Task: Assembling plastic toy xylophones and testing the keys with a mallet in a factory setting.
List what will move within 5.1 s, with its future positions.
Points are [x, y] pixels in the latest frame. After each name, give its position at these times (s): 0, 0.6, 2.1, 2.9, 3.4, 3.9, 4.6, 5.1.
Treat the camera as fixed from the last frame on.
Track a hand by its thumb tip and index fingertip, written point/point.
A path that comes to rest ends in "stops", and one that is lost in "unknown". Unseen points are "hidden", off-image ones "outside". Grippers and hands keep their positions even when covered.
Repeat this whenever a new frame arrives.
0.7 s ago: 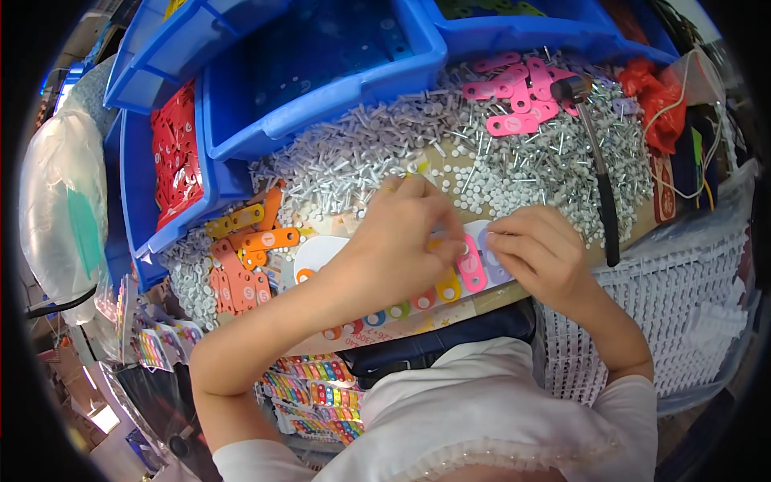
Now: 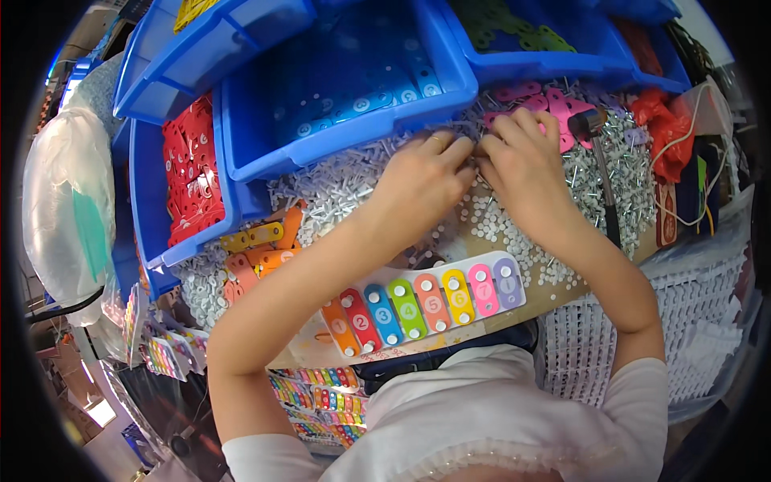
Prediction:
toy xylophone with rainbow keys: [417, 305] [417, 305] [417, 305] [418, 302] [407, 304] [397, 304] [373, 312] [377, 321]
small hammer with black handle: [602, 181] [602, 181] [602, 181] [556, 310] [523, 324] [482, 334] [446, 388] [450, 351]
left hand: [454, 187]/[459, 178] [403, 254]/[411, 230] [351, 293]/[358, 265] [401, 343]/[340, 271] [407, 345]/[338, 279] [411, 351]/[330, 273] [338, 326]/[300, 269] [371, 294]/[391, 274]
right hand: [485, 160]/[486, 151] [465, 165]/[464, 157] [587, 172]/[589, 149] [545, 305]/[533, 306] [504, 321]/[497, 313] [449, 333]/[450, 315] [421, 386]/[417, 367] [441, 368]/[443, 355]

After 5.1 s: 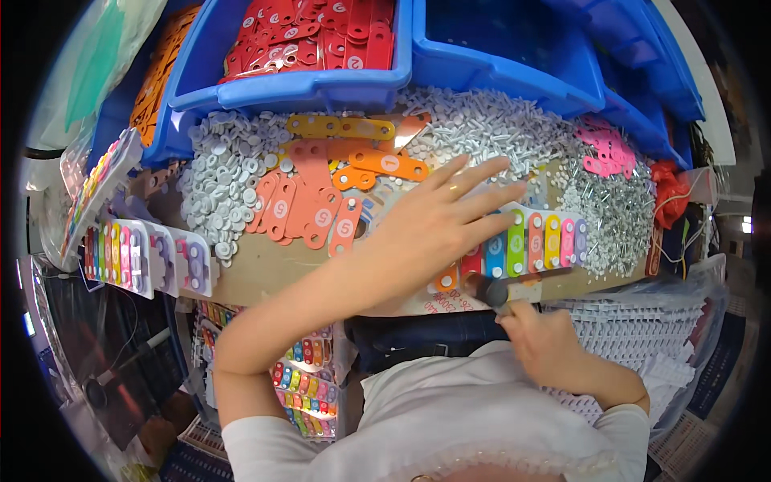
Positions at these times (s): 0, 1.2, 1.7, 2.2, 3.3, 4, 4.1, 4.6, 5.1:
toy xylophone with rainbow keys: [506, 247] [518, 238] [521, 238] [514, 241] [227, 377] [236, 355] [235, 341] hidden hidden
small hammer with black handle: [508, 313] [558, 307] [586, 305] [615, 285] hidden hidden hidden [655, 219] [655, 219]
left hand: [470, 231]/[504, 212] [500, 289]/[533, 199] [490, 288]/[518, 195] [482, 294]/[506, 201] [260, 377]/[246, 353] [231, 379]/[232, 384] [243, 336]/[243, 343] [407, 231]/[407, 199] outside
right hand: [504, 327]/[504, 315] [552, 317]/[549, 309] [585, 314]/[582, 304] [610, 276]/[591, 283] [384, 356]/[338, 345] [407, 273]/[360, 271] [422, 264]/[380, 260] [460, 271]/[439, 260] [538, 249]/[544, 228]

